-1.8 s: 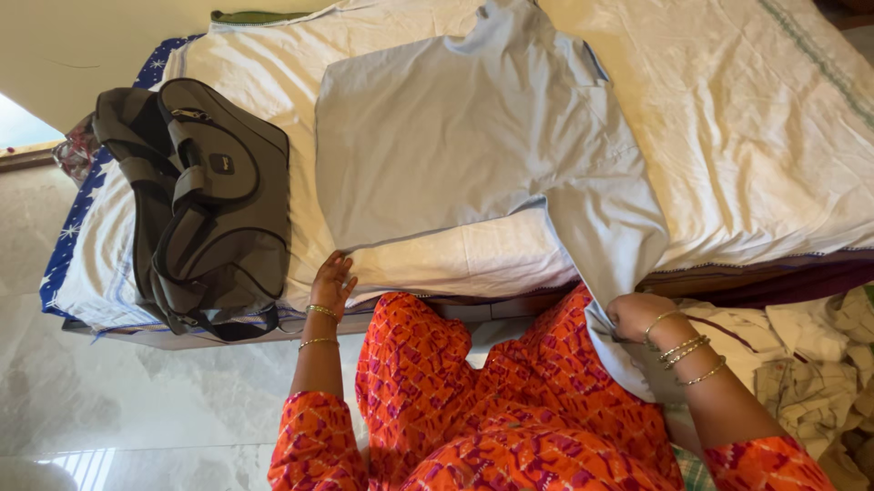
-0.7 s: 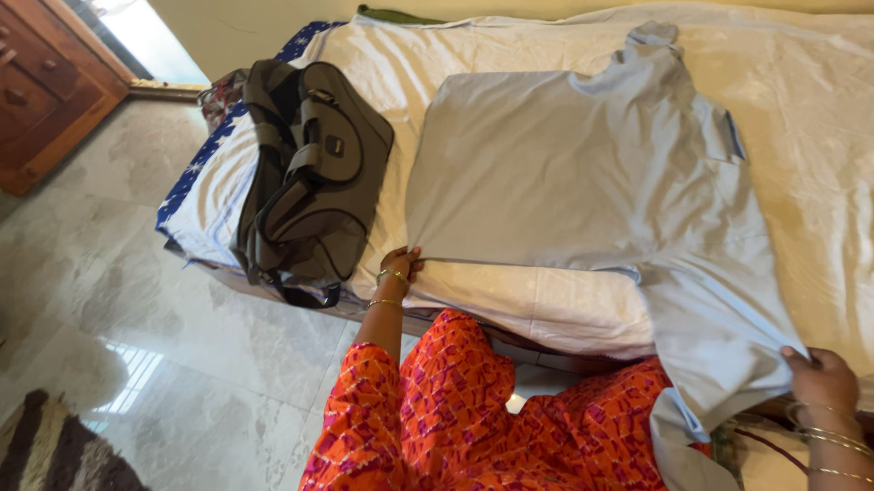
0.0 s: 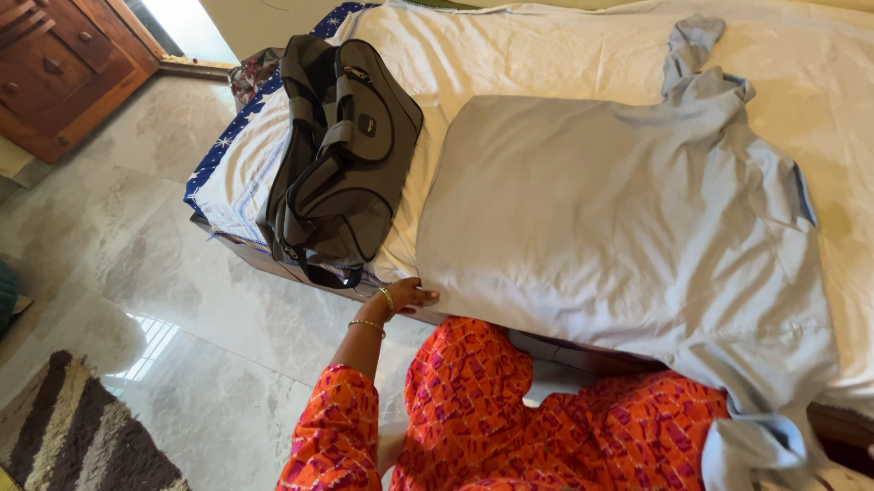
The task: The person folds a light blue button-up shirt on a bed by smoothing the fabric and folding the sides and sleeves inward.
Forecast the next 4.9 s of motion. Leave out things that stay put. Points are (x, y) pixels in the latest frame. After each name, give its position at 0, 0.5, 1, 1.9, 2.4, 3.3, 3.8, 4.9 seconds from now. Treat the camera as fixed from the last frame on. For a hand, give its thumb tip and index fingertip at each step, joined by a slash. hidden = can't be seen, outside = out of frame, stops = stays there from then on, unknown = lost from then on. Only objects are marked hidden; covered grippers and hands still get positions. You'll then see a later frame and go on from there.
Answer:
light blue button-up shirt: (621, 229) (619, 231) (621, 234) (612, 246) (610, 248) (622, 252) (614, 249) (613, 237)
left hand: (437, 294)/(430, 289) (424, 265)/(423, 274) (430, 285)/(430, 293) (422, 299)/(422, 304) (431, 328)/(429, 329) (584, 282)/(588, 270) (556, 277)/(536, 245) (716, 335)/(706, 285)
right hand: (832, 368)/(841, 382) (817, 315)/(821, 327) (832, 330)/(838, 344) (848, 360)/(856, 357) (843, 356)/(853, 354) (598, 288)/(613, 265) (691, 294)/(727, 276) (756, 299)/(791, 286)

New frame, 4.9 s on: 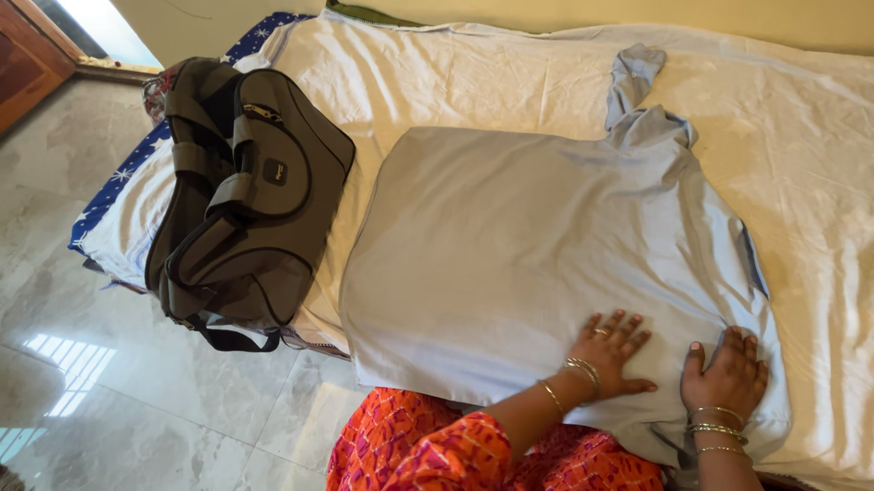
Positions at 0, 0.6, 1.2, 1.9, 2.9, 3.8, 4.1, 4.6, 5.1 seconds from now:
left hand: (654, 388)/(646, 330) (378, 277)/(351, 255) (664, 355)/(659, 314) (447, 251)/(427, 226) (376, 254)/(352, 238) (372, 257)/(355, 243) (372, 259)/(354, 244) (372, 258)/(356, 243) (374, 254)/(356, 236)

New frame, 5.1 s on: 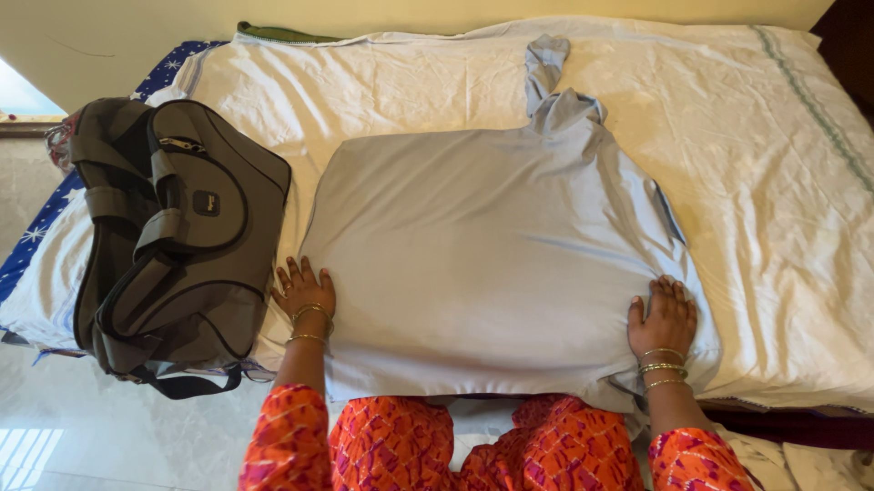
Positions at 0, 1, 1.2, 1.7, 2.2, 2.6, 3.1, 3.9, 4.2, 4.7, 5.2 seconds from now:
left hand: (324, 269)/(302, 255) (367, 256)/(348, 238) (368, 256)/(349, 238) (368, 257)/(350, 238) (370, 256)/(351, 238) (372, 256)/(353, 237) (368, 261)/(349, 243) (471, 245)/(458, 218) (588, 257)/(571, 223) (452, 243)/(430, 219) (322, 253)/(294, 242)
right hand: (638, 299)/(655, 281) (637, 297)/(653, 279) (620, 287)/(648, 274) (452, 269)/(460, 240) (625, 240)/(650, 224) (484, 254)/(502, 232) (448, 265)/(461, 238) (621, 253)/(650, 232) stops

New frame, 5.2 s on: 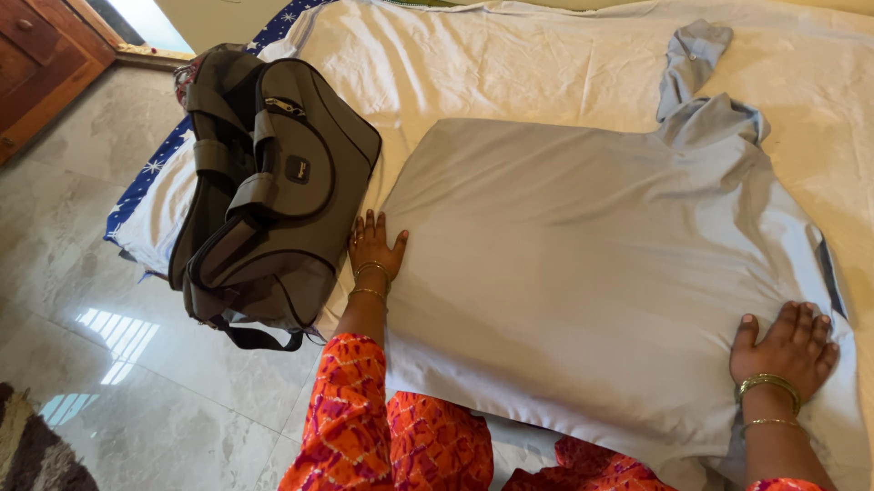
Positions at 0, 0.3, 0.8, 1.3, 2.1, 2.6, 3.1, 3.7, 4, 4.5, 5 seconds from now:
left hand: (405, 231)/(380, 213) (407, 233)/(385, 211) (397, 250)/(380, 229) (387, 293)/(363, 276) (399, 317)/(390, 320) (550, 344)/(537, 305) (556, 360)/(539, 313) (559, 343)/(538, 306) (700, 428)/(691, 366) (565, 405)/(570, 330) (404, 314)/(363, 294)
right hand: (751, 318)/(794, 303) (758, 321)/(807, 307) (736, 354)/(775, 333) (595, 344)/(622, 319) (798, 445)/(849, 436) (546, 354)/(556, 325) (689, 379)/(727, 359) (791, 400)/(839, 387) (790, 400)/(837, 385) (794, 404)/(842, 390) outside

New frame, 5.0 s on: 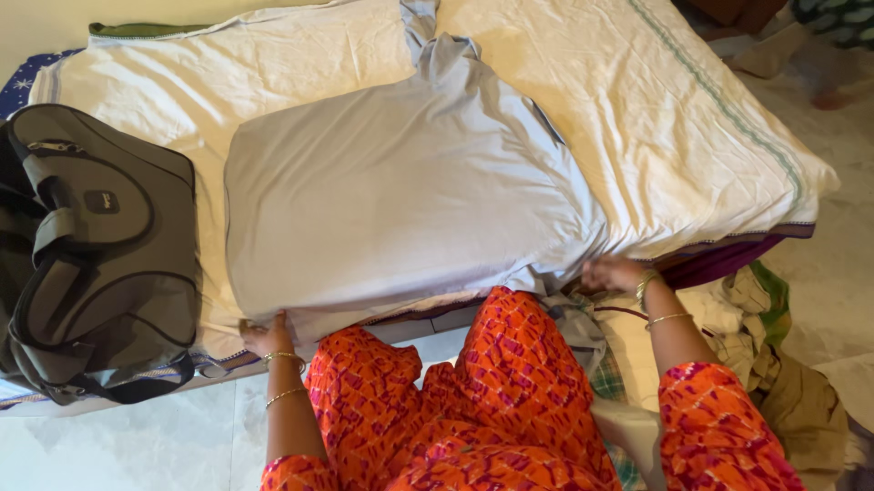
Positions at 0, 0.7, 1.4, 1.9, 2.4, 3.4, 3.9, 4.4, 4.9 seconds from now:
light blue button-up shirt: (410, 198) (413, 193) (413, 197) (416, 193) (414, 203) (416, 213) (436, 250) (431, 245) (424, 229)
left hand: (286, 309)/(238, 313) (299, 325)/(295, 331) (257, 322)/(245, 319) (246, 320)/(235, 320) (239, 331)/(228, 331) (262, 348)/(258, 340) (273, 402)/(272, 391) (273, 414)/(276, 403) (252, 369)/(262, 361)
right hand: (583, 264)/(583, 278) (556, 325)/(553, 311) (552, 338)/(546, 324) (610, 282)/(618, 275) (593, 238)/(612, 230) (607, 261)/(613, 261) (648, 299)/(653, 300) (637, 305)/(640, 310) (640, 243)/(641, 244)

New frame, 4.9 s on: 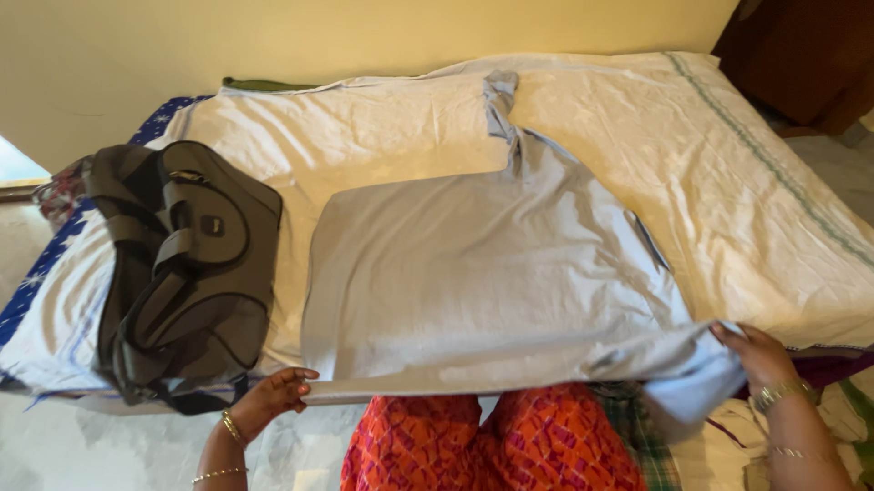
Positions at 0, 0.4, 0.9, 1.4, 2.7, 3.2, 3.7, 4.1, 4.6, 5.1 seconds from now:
light blue button-up shirt: (492, 280) (479, 248) (478, 243) (476, 249) (487, 239) (495, 241) stops
left hand: (306, 389)/(316, 383) (311, 289)/(314, 284) (306, 317)/(295, 308) (346, 302)/(342, 291) (351, 318)/(354, 329) (364, 317)/(360, 313) stops
right hand: (713, 327)/(713, 327) (632, 212)/(638, 218) (642, 290)/(687, 260) (635, 288)/(650, 280) (662, 244)/(648, 255) (662, 289)/(670, 298) (690, 284)/(691, 284) (665, 284)/(669, 281) (653, 291)/(659, 286) (675, 278)/(676, 279)

